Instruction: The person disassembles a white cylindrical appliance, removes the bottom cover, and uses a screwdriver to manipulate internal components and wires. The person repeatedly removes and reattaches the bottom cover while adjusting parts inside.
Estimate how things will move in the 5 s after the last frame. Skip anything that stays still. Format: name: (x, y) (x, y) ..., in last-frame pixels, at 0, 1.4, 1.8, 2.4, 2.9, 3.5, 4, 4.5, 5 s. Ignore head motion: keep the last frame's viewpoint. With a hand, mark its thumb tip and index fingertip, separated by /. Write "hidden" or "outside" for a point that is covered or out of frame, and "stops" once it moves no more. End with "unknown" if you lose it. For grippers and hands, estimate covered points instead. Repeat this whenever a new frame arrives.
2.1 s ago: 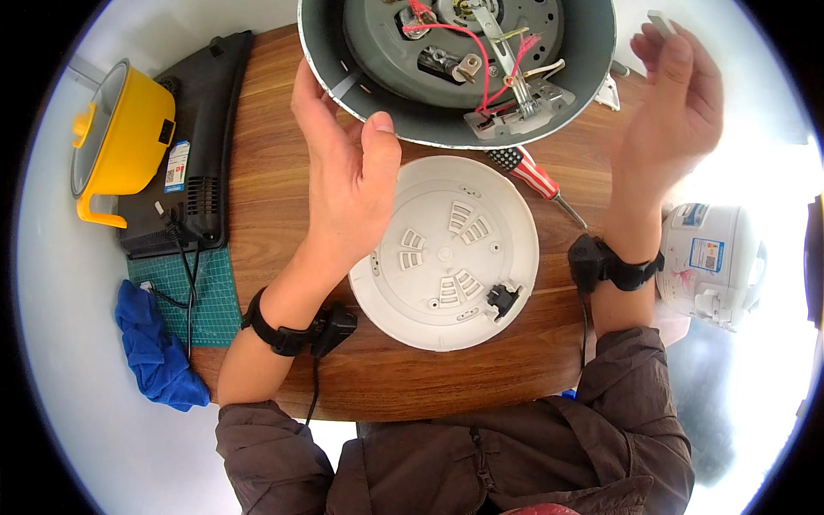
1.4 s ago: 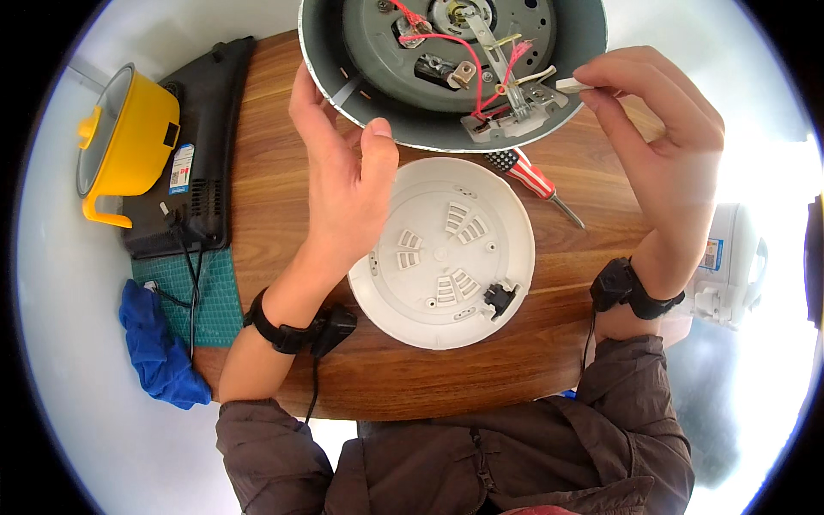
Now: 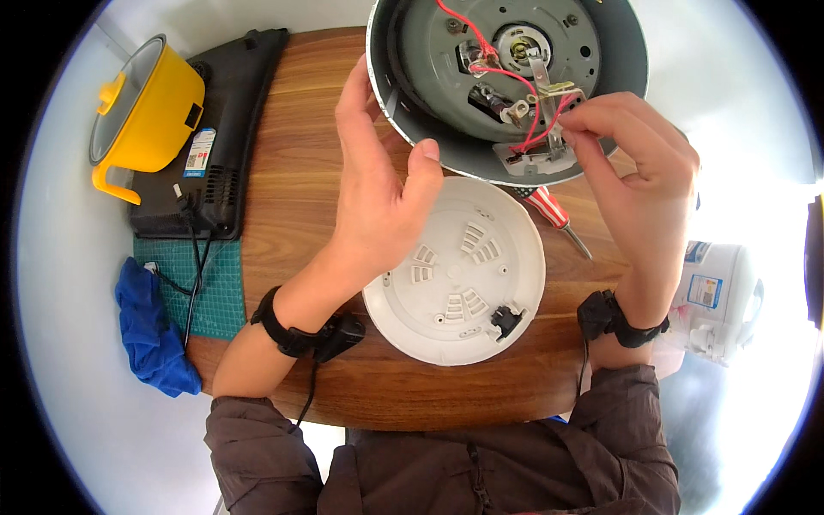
white cylindrical rice cooker body: (506, 75) (519, 76) (512, 64) (481, 73) (503, 77) (515, 97) (509, 78) (489, 72) (433, 54)
small white rectangular piece: (561, 125) hidden (566, 247) (221, 279) (219, 292) stops
left hand: (429, 148)/(372, 62) (440, 158)/(381, 72) (439, 153)/(378, 67) (452, 145)/(375, 71) (469, 141)/(399, 63) (427, 135)/(373, 45) (419, 141)/(377, 57) (391, 130)/(362, 48) (343, 107)/(370, 80)
right hand: (581, 132)/(577, 122) (582, 153)/(576, 137) (604, 249)/(575, 221) (248, 265)/(242, 261) (203, 272)/(192, 262) (627, 219)/(619, 207) (568, 281)/(560, 264) (547, 278)/(524, 262) (528, 270)/(514, 251)

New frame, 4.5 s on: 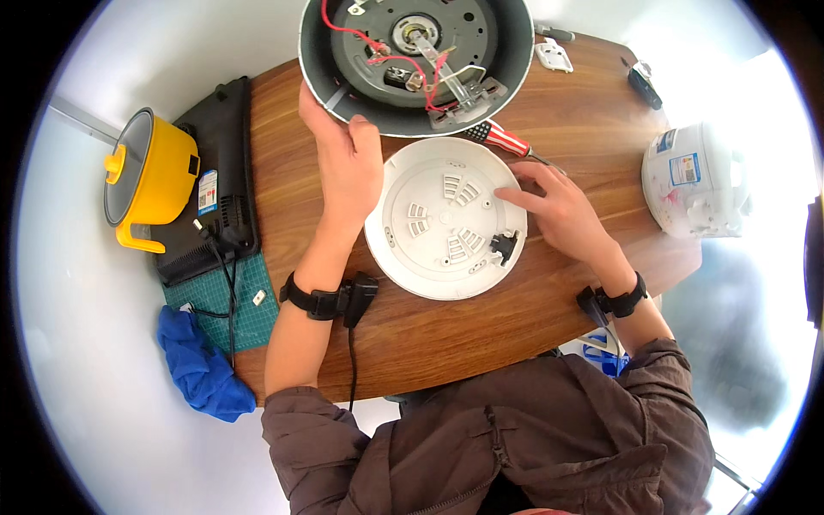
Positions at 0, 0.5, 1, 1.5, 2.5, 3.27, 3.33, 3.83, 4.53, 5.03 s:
white cylindrical rice cooker body: (416, 51) (373, 54) (348, 60) (370, 51) (376, 51) (386, 52) (383, 53) stops
round white vented bottom cover: (445, 219) (445, 219) (445, 219) (445, 219) outside outside outside outside outside outside
left hand: (360, 119)/(318, 68) (319, 116)/(333, 90) (268, 119)/(285, 99) (288, 97)/(291, 74) (300, 94)/(280, 55) (299, 97)/(276, 58) (300, 97)/(277, 58) (302, 95)/(282, 61) (296, 105)/(276, 67) (299, 102)/(277, 67)
right hand: (536, 203)/(508, 194) (518, 202)/(496, 187) (512, 210)/(511, 204) (525, 228)/(521, 222) (601, 7)/outside (591, 5)/outside (587, 5)/outside (588, 6)/outside (594, 9)/outside (604, 7)/outside

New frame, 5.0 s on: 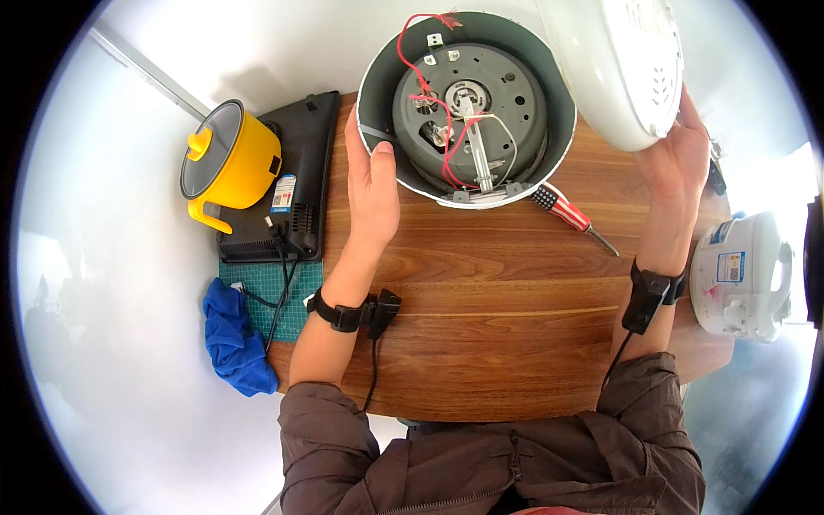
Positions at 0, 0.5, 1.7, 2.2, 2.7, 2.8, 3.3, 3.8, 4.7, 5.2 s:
round white vented bottom cover: (615, 67) (573, 271) (477, 279) stops
stars-and-stripes screwdriver: (573, 216) (573, 216) (573, 216) (563, 206) (592, 176) (623, 153) (664, 51) (579, 18) (569, 25) (581, 25)
left hand: (385, 141)/(369, 100) (389, 145)/(372, 98) (396, 151)/(380, 106) (392, 151)/(381, 106) (392, 151)/(382, 106) (391, 150)/(382, 108) (407, 158)/(381, 97) (415, 165)/(377, 106) (419, 165)/(385, 99) (419, 165)/(382, 100)
right hand: (681, 90)/(654, 58) (680, 285)/(652, 193) (549, 320)/(541, 314) (559, 213)/(561, 188) (581, 179)/(585, 143) (608, 153)/(620, 109) unknown

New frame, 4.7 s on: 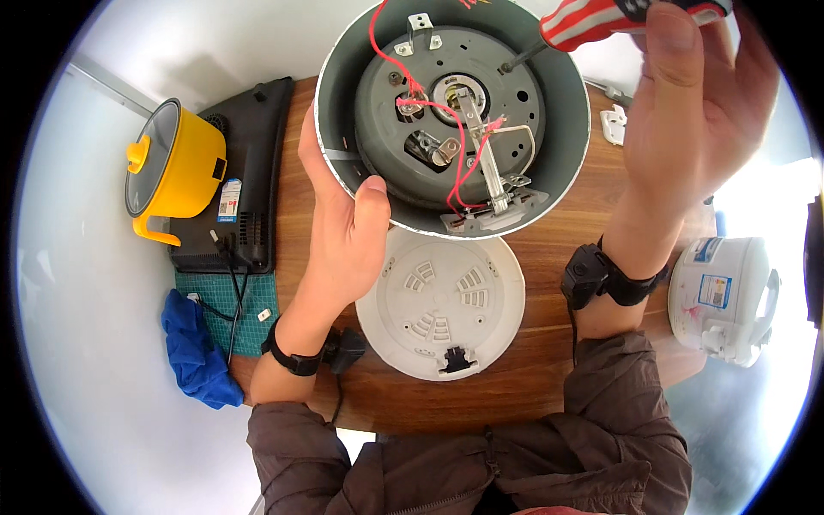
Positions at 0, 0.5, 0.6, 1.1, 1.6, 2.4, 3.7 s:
stars-and-stripes screwdriver: (595, 19) (612, 23) (608, 23) (605, 30) (601, 31) (605, 28) (612, 31)

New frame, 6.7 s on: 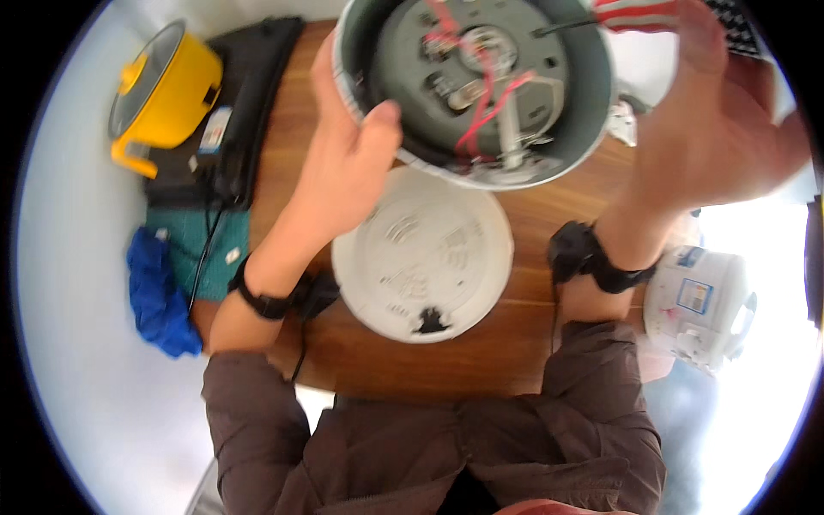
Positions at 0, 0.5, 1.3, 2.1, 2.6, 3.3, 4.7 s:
stars-and-stripes screwdriver: (639, 13) (667, 21) (745, 162) (562, 24) (555, 16) (537, 44) (563, 37)
left hand: (384, 111)/(352, 32) (369, 119)/(340, 38) (380, 119)/(348, 31) (413, 110)/(359, 35) (427, 103)/(365, 32) (416, 94)/(370, 29) (411, 95)/(370, 28)

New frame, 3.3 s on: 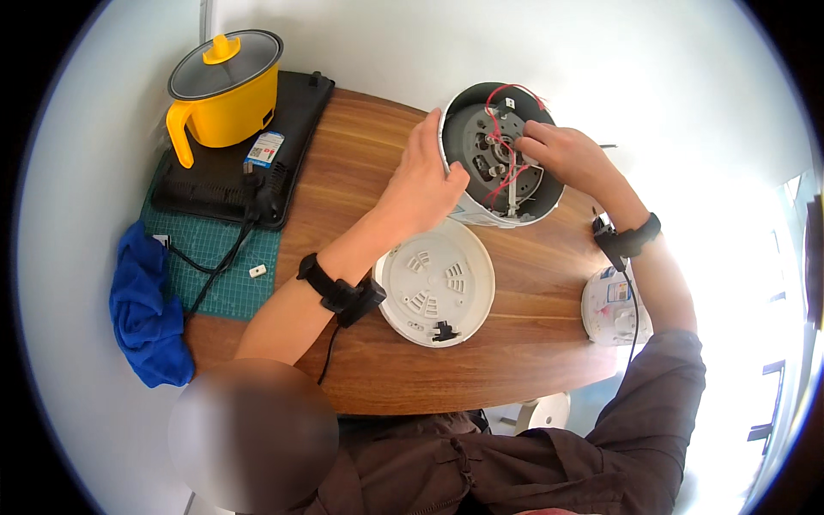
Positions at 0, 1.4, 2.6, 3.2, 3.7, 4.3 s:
stars-and-stripes screwdriver: (521, 144) (535, 141) (549, 158) (590, 170) (568, 232) (551, 248)
left hand: (456, 164)/(430, 113) (455, 163)/(433, 113) (455, 164)/(430, 112) (451, 163)/(425, 115) (438, 168)/(417, 141) (415, 162)/(427, 118)
right hand: (539, 153)/(527, 144) (537, 148)/(531, 128) (544, 162)/(541, 145) (564, 155)/(575, 148) (541, 177)/(535, 197) (534, 199)/(534, 175)

